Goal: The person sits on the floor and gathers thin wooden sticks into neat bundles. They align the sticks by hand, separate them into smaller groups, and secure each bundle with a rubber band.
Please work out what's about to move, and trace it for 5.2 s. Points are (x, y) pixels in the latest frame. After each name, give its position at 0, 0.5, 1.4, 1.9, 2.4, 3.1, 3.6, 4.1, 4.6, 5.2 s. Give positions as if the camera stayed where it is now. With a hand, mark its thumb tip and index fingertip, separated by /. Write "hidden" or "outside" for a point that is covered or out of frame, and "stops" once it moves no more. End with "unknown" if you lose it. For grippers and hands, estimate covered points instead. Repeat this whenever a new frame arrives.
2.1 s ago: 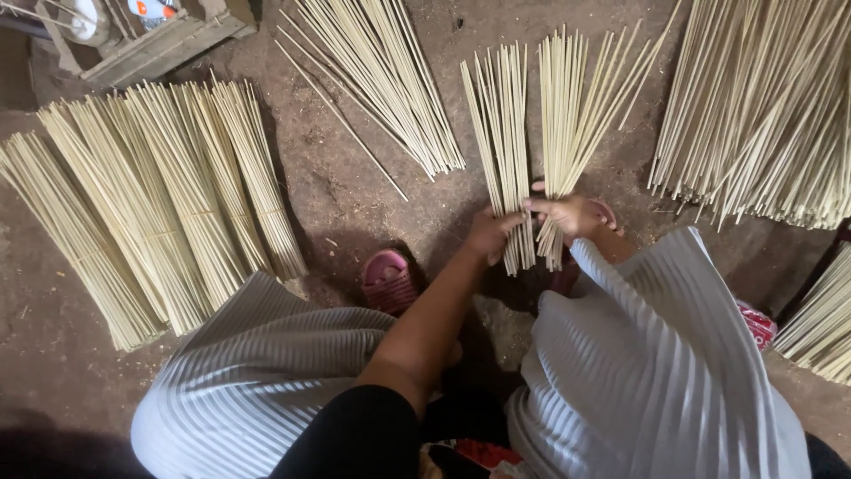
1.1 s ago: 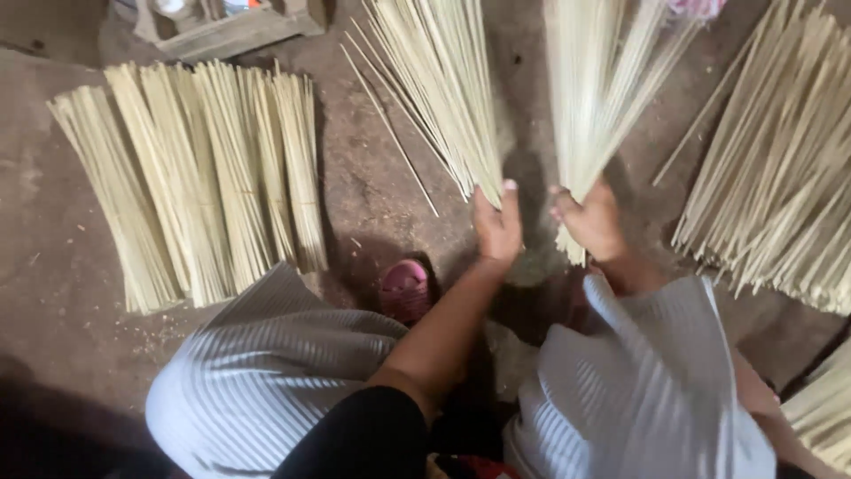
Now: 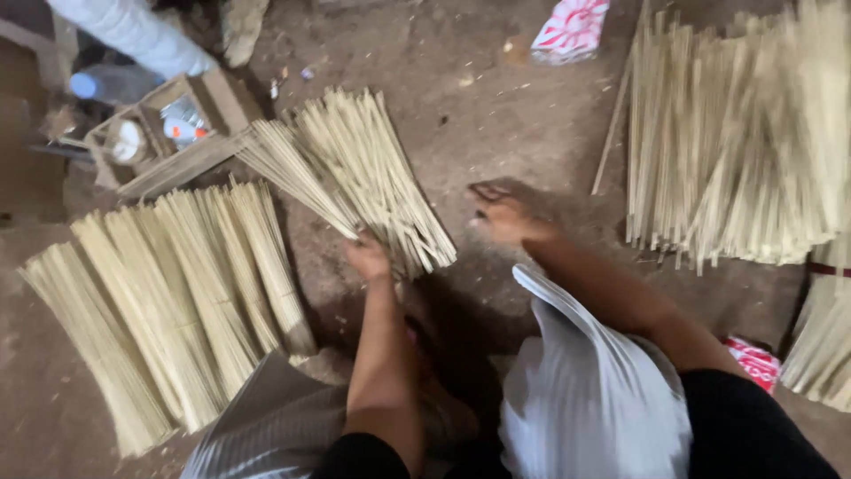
bunch of thin wooden sticks: (306, 184) (508, 108) (603, 161) (590, 68) (609, 222) (515, 204) stops
bunch of thin wooden sticks: hidden hidden hidden hidden hidden hidden hidden (544, 181) (562, 193) (555, 201)
left hand: (358, 231)/(358, 235) (521, 201)/(516, 192) (619, 199)/(596, 199) (601, 169)/(590, 135) (592, 224)/(541, 164) (545, 277)/(549, 281) (555, 275)/(530, 262) (559, 268)/(531, 267) (557, 268)/(525, 268) (554, 275)/(526, 266)
right hand: (470, 217)/(466, 187) (677, 166)/(670, 154) (643, 189)/(641, 172) (639, 203)/(720, 107) (574, 227)/(592, 192) (540, 236)/(559, 229) (546, 262)/(552, 255) (548, 257)/(551, 257) (554, 251)/(555, 254) (548, 262)/(555, 264)

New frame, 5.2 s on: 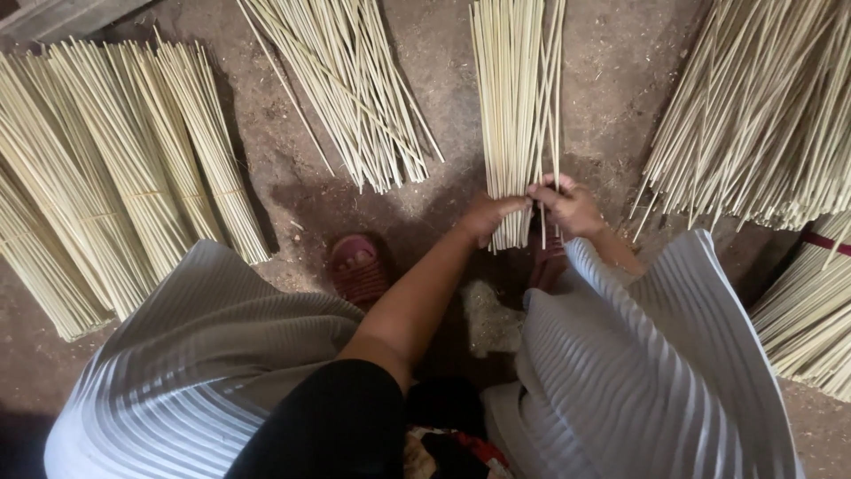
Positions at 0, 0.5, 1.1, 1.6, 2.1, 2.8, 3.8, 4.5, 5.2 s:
left hand: (531, 206)/(505, 190) (527, 206)/(513, 189) (526, 206)/(504, 191) (529, 207)/(505, 187) (513, 205)/(497, 191) (524, 201)/(513, 190) (524, 199)/(509, 190) (524, 204)/(501, 191) (515, 195)/(504, 186)
right hand: (529, 190)/(536, 193) (530, 189)/(537, 190) (528, 191)/(539, 184) (527, 185)/(538, 177) (535, 190)/(548, 184) (536, 180)/(544, 168) (536, 182)/(544, 172) (533, 192)/(544, 183) (532, 174)/(536, 171)

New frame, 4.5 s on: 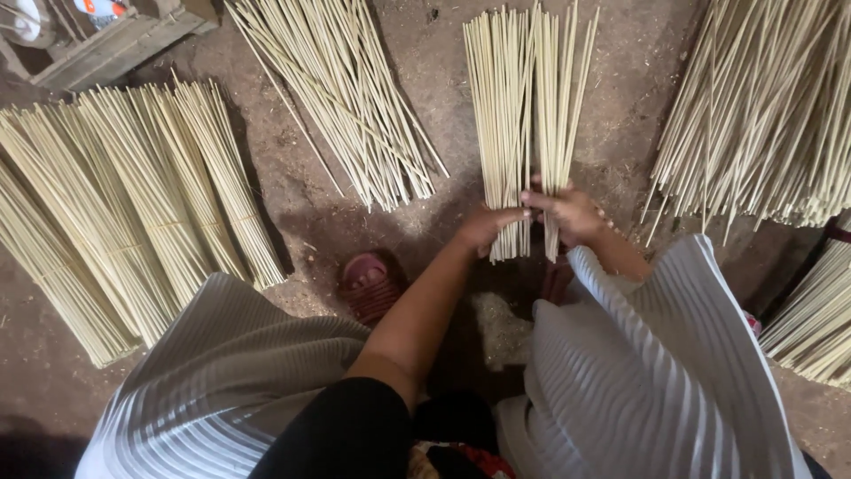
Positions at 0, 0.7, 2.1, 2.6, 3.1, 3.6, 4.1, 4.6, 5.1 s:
right hand: (537, 202)/(548, 193) (534, 184)/(538, 181) (528, 201)/(543, 188) (531, 201)/(545, 190) (535, 204)/(548, 192) (537, 197)/(549, 180) (542, 201)/(552, 187) (530, 195)/(540, 199) (539, 195)/(548, 186)

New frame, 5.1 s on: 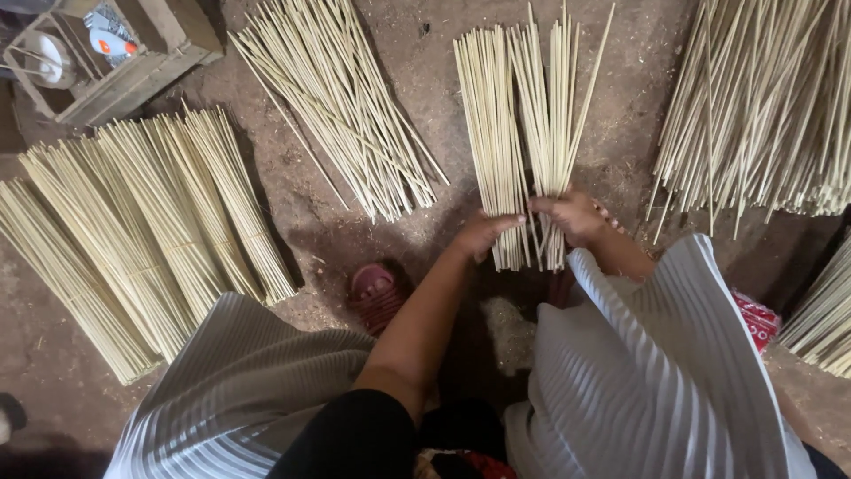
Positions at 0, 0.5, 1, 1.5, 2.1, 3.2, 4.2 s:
bunch of thin wooden sticks: (552, 146) (553, 146) (558, 117) (555, 139) (552, 142) (549, 145) (558, 146)
left hand: (522, 218)/(502, 209) (515, 223)/(493, 207) (495, 227)/(488, 220) (512, 207)/(513, 208) (503, 220)/(486, 207) (512, 228)/(501, 216) (520, 223)/(500, 218)
right hand: (539, 200)/(548, 190) (534, 202)/(541, 197) (546, 195)/(558, 192) (538, 197)/(543, 190) (528, 201)/(543, 191) (509, 209)/(542, 202) (529, 202)/(539, 188)

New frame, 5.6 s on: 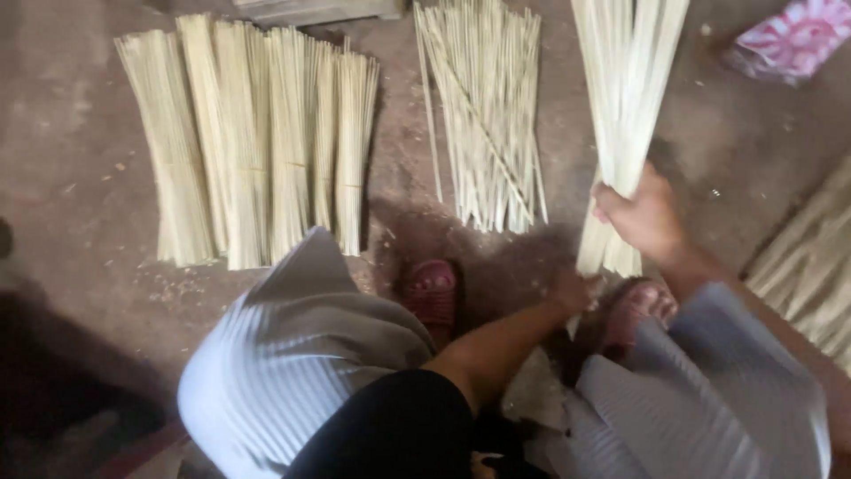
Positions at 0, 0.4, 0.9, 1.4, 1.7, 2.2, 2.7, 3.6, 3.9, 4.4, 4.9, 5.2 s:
bunch of thin wooden sticks: (592, 253) (630, 204) (630, 203) (632, 209) (623, 212) (620, 210) (615, 211) stops
bunch of thin wooden sticks: (625, 120) (505, 95) hidden hidden hidden hidden hidden hidden hidden hidden hidden hidden
bunch of thin wooden sticks: hidden hidden hidden hidden hidden (675, 219) (654, 219) (668, 220) (663, 218) (664, 218) (671, 215) (658, 219)
left hand: (616, 284)/(632, 289) (590, 297)/(612, 300) (618, 266)/(609, 258) (633, 268)/(622, 264) (607, 262)/(590, 253) (610, 269)/(582, 259) (600, 272)/(583, 258) (598, 265)/(582, 258) (594, 257)/(579, 253) (593, 259)/(581, 253) (600, 258)/(585, 252) (605, 260)/(587, 252)
right hand: (597, 185)/(615, 181) (494, 202)/(518, 145) (669, 209)/(685, 180) (676, 257)/(668, 259) (646, 249)/(644, 251) (660, 255)/(658, 258) (634, 256)/(639, 258) (625, 253)/(637, 250) (633, 257)/(643, 252) (635, 257)/(646, 246) (614, 250)/(631, 240) (610, 251)/(621, 241)

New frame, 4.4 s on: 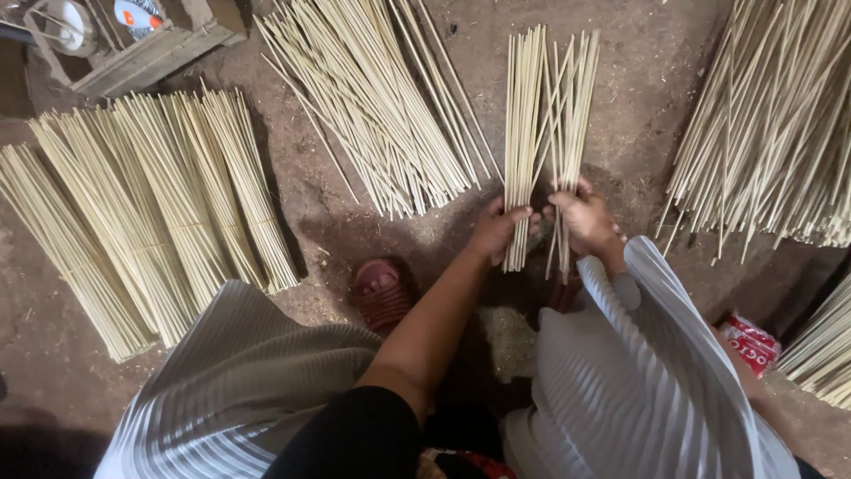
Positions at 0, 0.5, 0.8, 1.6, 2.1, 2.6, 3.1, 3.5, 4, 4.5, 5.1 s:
right hand: (552, 199)/(561, 182) (525, 201)/(540, 184) (529, 200)/(539, 186) (547, 199)/(562, 187) (524, 198)/(542, 185) (530, 205)/(544, 188) (526, 193)/(544, 177) (539, 193)/(551, 185) (533, 187)/(546, 174) (539, 199)/(553, 191) (528, 202)/(545, 190)

